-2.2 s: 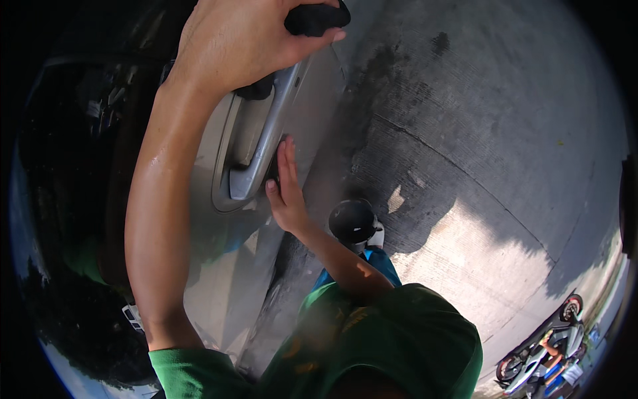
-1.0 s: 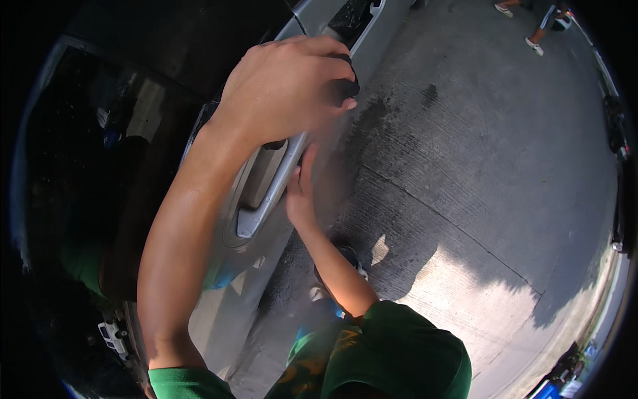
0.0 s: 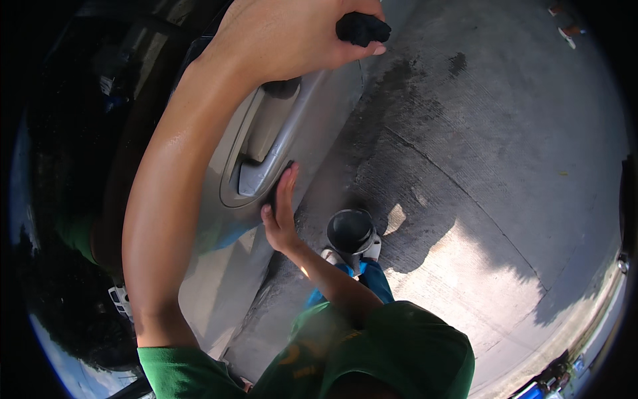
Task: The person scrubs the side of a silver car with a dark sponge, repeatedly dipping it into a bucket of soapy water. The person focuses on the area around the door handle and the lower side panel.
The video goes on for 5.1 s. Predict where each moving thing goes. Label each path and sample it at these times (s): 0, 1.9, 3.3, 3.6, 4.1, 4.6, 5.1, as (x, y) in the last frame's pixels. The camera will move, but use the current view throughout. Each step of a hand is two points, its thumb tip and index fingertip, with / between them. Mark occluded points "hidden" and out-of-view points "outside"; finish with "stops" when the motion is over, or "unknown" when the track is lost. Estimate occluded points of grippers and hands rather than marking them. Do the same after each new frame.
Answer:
black wet cloth: (351, 32) (344, 226) (314, 217) (181, 277) (263, 174) (163, 229) (146, 194)
flat dark gray sanding pad: (277, 192) (368, 254) hidden (376, 190) (380, 214) (341, 235) (214, 297)
left hand: (365, 45)/(357, 19) (346, 230)/(346, 218) (314, 230)/(299, 214) (204, 269)/(181, 269) (264, 194)/(280, 183) (152, 234)/(174, 227) (125, 192)/(137, 178)
right hand: (269, 192)/(293, 158) (363, 259)/(365, 255) (328, 203)/(332, 198) (373, 198)/(377, 192) (378, 219)/(382, 212) (341, 232)/(344, 229) (207, 302)/(211, 285)

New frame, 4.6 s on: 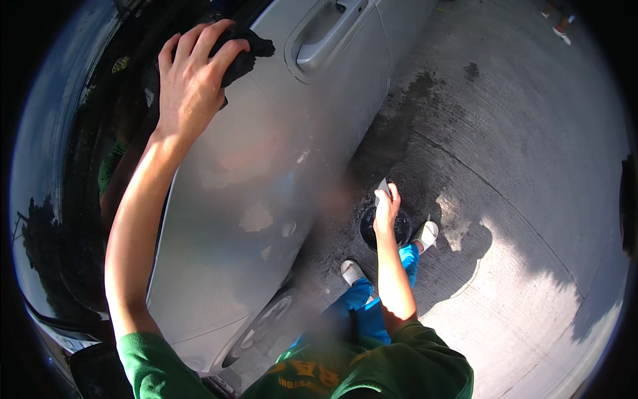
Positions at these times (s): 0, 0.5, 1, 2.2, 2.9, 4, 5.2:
black wet cloth: (231, 58) (241, 19) (224, 11) (204, 47) (218, 26) outside hidden
flat dark gray sanding pad: (383, 192) (231, 227) (240, 175) hidden hidden hidden outside
left hand: (212, 75)/(249, 44) (220, 21)/outside (214, 22)/outside (218, 48)/(219, 27) (224, 35)/(227, 15) outside unknown
right hand: (383, 188)/(385, 185) (221, 237)/(233, 205) (222, 196)/(242, 157) (259, 66)/(288, 24) (262, 59)/(295, 21) outside outside

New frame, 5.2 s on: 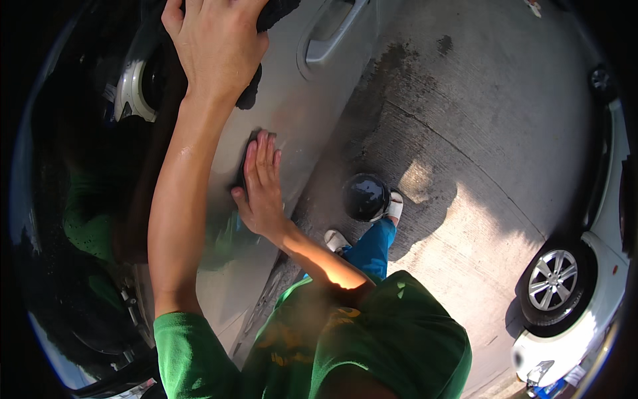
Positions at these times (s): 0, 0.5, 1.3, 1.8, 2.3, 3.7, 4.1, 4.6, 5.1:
black wet cloth: (257, 40) (281, 19) outside outside (324, 5) outside (323, 5) outside (296, 11)
flat dark gray sanding pad: (250, 158) (287, 110) (332, 68) (349, 50) (332, 60) (368, 28) (349, 44) (345, 59) (338, 37)
right hand: (234, 181)/(255, 138) (282, 105)/(307, 85) (308, 83)/(333, 68) (331, 59)/(350, 53) (314, 76)/(335, 61) (353, 34)/(368, 30) (334, 53)/(350, 42) (330, 68)/(345, 57) (332, 33)/(346, 34)

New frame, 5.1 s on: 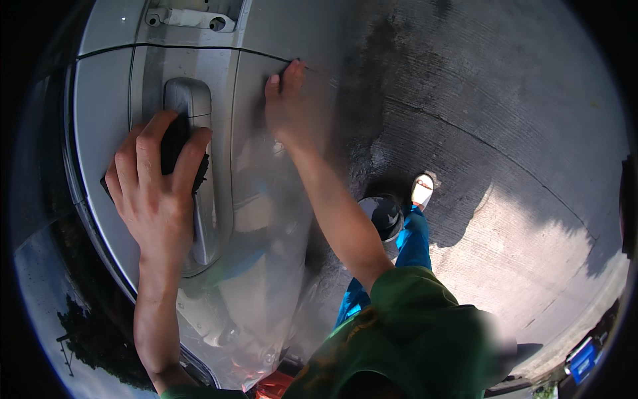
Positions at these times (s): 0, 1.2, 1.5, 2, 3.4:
black wet cloth: (174, 152) (181, 199) (175, 192) (168, 169) hidden
flat dark gray sanding pad: (282, 78) (252, 224) (250, 250) (254, 234) (480, 361)
left hand: (182, 160)/(198, 136) (183, 165)/(197, 140) (188, 162)/(198, 139) (181, 161)/(193, 136) (217, 271)/(219, 275)
right hand: (269, 82)/(294, 64) (240, 130)/(265, 85) (238, 255)/(246, 219) (240, 234)/(252, 198) (479, 371)/(491, 369)

